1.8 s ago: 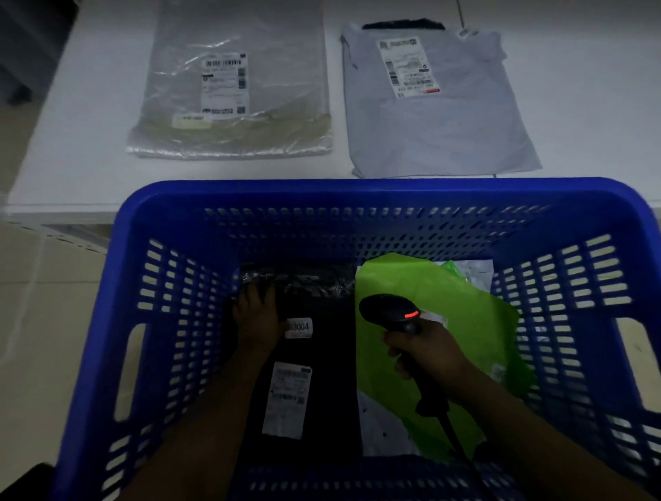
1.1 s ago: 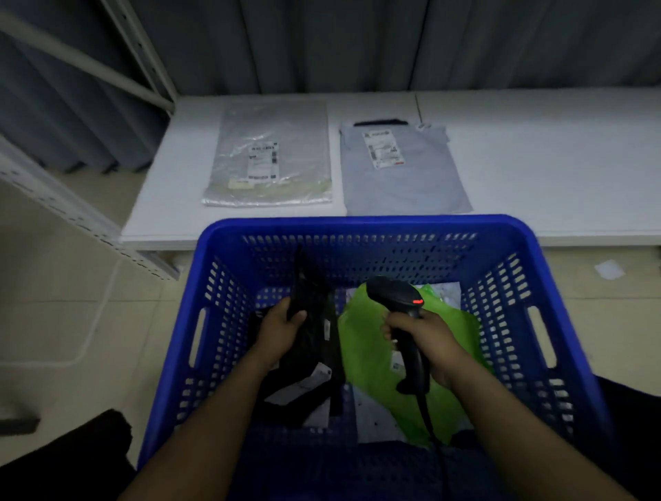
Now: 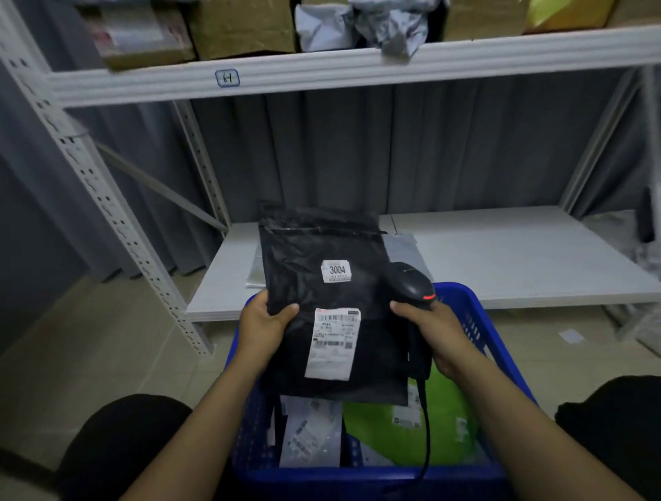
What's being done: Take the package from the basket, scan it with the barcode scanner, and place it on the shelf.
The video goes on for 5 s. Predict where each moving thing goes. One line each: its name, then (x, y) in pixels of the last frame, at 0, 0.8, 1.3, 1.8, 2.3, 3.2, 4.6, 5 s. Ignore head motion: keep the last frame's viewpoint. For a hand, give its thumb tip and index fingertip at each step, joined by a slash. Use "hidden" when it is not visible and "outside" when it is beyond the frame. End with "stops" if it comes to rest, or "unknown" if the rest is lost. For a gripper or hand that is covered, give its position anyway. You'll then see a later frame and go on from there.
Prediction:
black barcode scanner: (415, 308) (406, 326) (407, 315) (369, 237) (353, 242) (360, 279) (401, 329) (420, 296)
large black mailer: (333, 305) (277, 297) (285, 291) (281, 261) (297, 261) (290, 255) stops
small pale gray mailer: (311, 432) (311, 432) (311, 432) (311, 432) (311, 432) (311, 432) (346, 349) (365, 317)
left hand: (294, 305)/(289, 289) (259, 282)/(257, 266) (266, 276)/(264, 265) (270, 225)/(270, 218) (276, 237)/(265, 224) (318, 287)/(316, 274) (329, 332)/(335, 323) (340, 320)/(338, 308)
right hand: (391, 305)/(392, 297) (380, 319)/(390, 334) (379, 307)/(387, 321) (354, 233)/(354, 240) (342, 242)/(343, 245) (346, 280)/(352, 284) (384, 329)/(386, 329) (403, 290)/(401, 287)

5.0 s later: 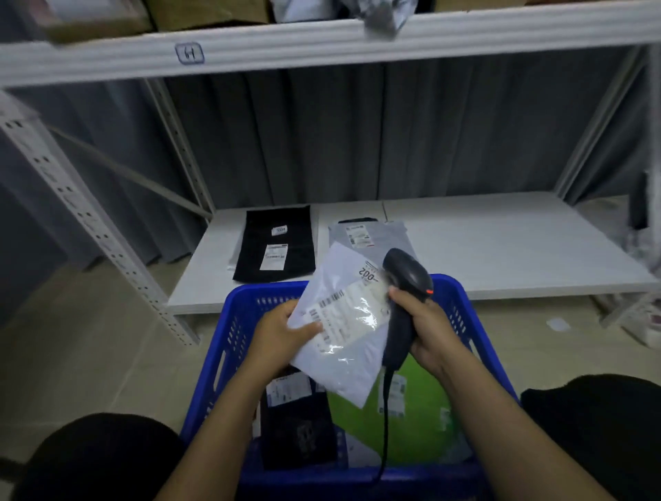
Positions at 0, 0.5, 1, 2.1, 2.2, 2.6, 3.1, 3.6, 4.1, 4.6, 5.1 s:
black barcode scanner: (404, 297) (395, 317) (384, 325) (445, 250) (443, 251) (433, 266) (420, 335) (413, 362) (412, 332) (401, 288) (400, 269)
small pale gray mailer: (344, 322) (296, 308) (290, 310) (367, 241) (370, 236) (371, 240) (347, 229) stops
large lime green mailer: (395, 411) (395, 411) (395, 411) (395, 411) (395, 411) (395, 411) (395, 411) (395, 411) (364, 341) (317, 331) (320, 348)
left hand: (319, 323)/(317, 311) (260, 311)/(265, 309) (258, 314)/(263, 314) (346, 257)/(336, 241) (352, 254)/(341, 237) (360, 265)/(349, 256) (355, 355)/(351, 349) (346, 375)/(340, 383) (335, 332)/(340, 326) (319, 262)/(326, 264) (315, 253)/(321, 237)
right hand: (386, 292)/(384, 288) (376, 324)/(387, 328) (360, 325)/(373, 333) (433, 241)/(434, 252) (433, 245)/(432, 254) (423, 263)/(425, 268) (408, 334)/(414, 335) (404, 364)/(406, 362) (396, 332)/(403, 335) (382, 297)/(377, 268) (375, 270)/(376, 259)

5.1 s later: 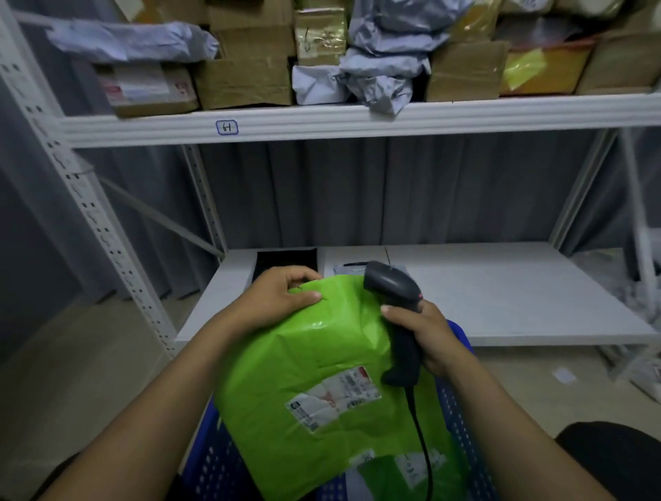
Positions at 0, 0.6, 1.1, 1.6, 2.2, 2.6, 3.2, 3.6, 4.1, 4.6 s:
black barcode scanner: (399, 312) (423, 297) (415, 323) (402, 329) (348, 305) (327, 274) (328, 295) (335, 305) (355, 390) (351, 409)
large lime green mailer: (325, 382) (360, 359) (310, 308) (305, 306) (263, 302) (276, 262) (269, 287) stops
left hand: (323, 295)/(329, 281) (326, 326)/(322, 332) (271, 299)/(271, 295) (262, 299)/(262, 294) (238, 296)/(243, 288) (247, 258)/(246, 254) (285, 318)/(281, 299) (291, 311)/(287, 300) unknown
right hand: (376, 312)/(377, 303) (401, 284)/(404, 286) (396, 318)/(399, 325) (383, 325)/(389, 338) (333, 302)/(338, 309) (316, 274)/(319, 277) (319, 296)/(322, 298) (324, 308)/(329, 311) (343, 392)/(349, 394) (340, 412)/(345, 414)

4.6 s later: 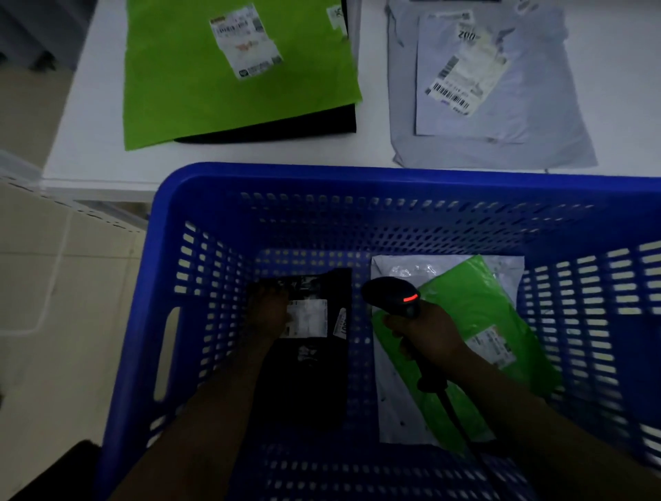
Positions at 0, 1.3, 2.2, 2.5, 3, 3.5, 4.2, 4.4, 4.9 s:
black barcode scanner: (405, 320) outside hidden hidden hidden outside outside outside (421, 315)
glossy black package with blue-marked label: (303, 346) outside outside outside outside outside (491, 87) (487, 83) (487, 83)
left hand: (288, 312)/(283, 292) (393, 354)/(406, 339) outside unknown
right hand: (385, 321)/(394, 326) outside unknown

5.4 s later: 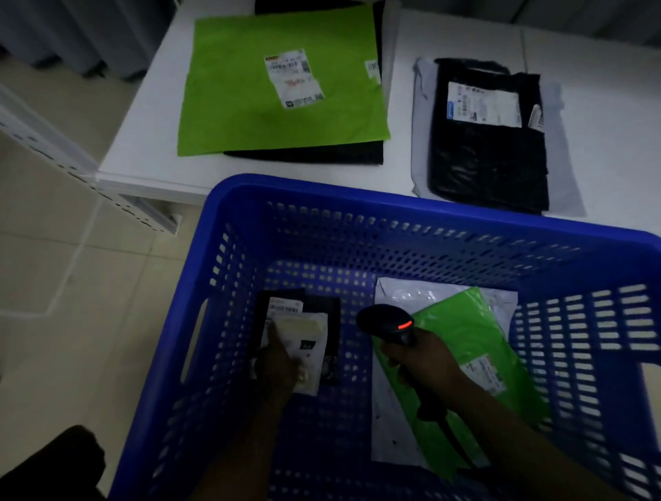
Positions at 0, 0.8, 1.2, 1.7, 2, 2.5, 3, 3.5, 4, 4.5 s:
black barcode scanner: (401, 346) outside outside outside outside outside outside (578, 266) (387, 339) (377, 339)
small white and yellow packet: (296, 351) (466, 322) (303, 212) (276, 209) (276, 204) (435, 167) (476, 131) stops
small black package with two white labels: (315, 315) (315, 315) (315, 315) (315, 315) (315, 315) (315, 315) (315, 315) (315, 315) (315, 315) (318, 337)
left hand: (302, 348)/(280, 329) (496, 484)/(496, 428) (304, 384)/(288, 331) (240, 373)/(240, 319) (247, 350)/(250, 303) (402, 203)/(399, 194) (466, 159)/(454, 130) (384, 224)/(384, 190) unknown
right hand: (385, 350)/(389, 353) outside outside outside outside outside outside (545, 259)/(560, 278) (369, 338)/(380, 347) (360, 339)/(366, 346)

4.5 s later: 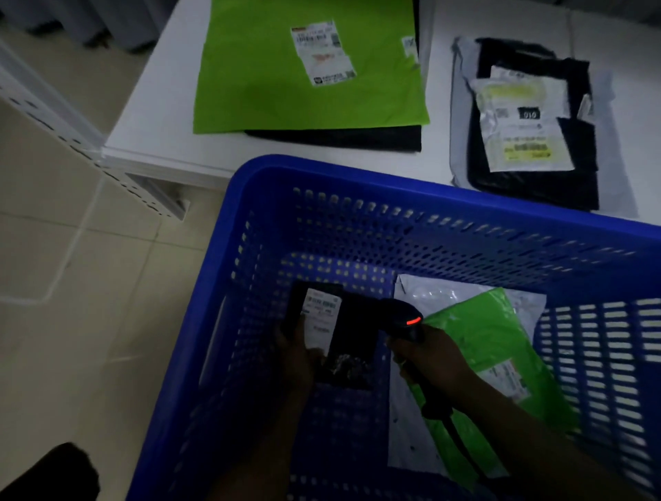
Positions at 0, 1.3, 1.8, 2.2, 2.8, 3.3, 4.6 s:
black barcode scanner: (407, 343) hidden hidden hidden outside outside outside
small black package with two white labels: (333, 336) (578, 409) (397, 390) (412, 397) (567, 298) (612, 114) (597, 125)
left hand: (318, 346)/(296, 314) (396, 463)/(386, 368) (301, 425)/(303, 397) (315, 420)/(317, 413) (459, 270)/(437, 242) (569, 121)/(542, 95) (447, 370)/(436, 334)

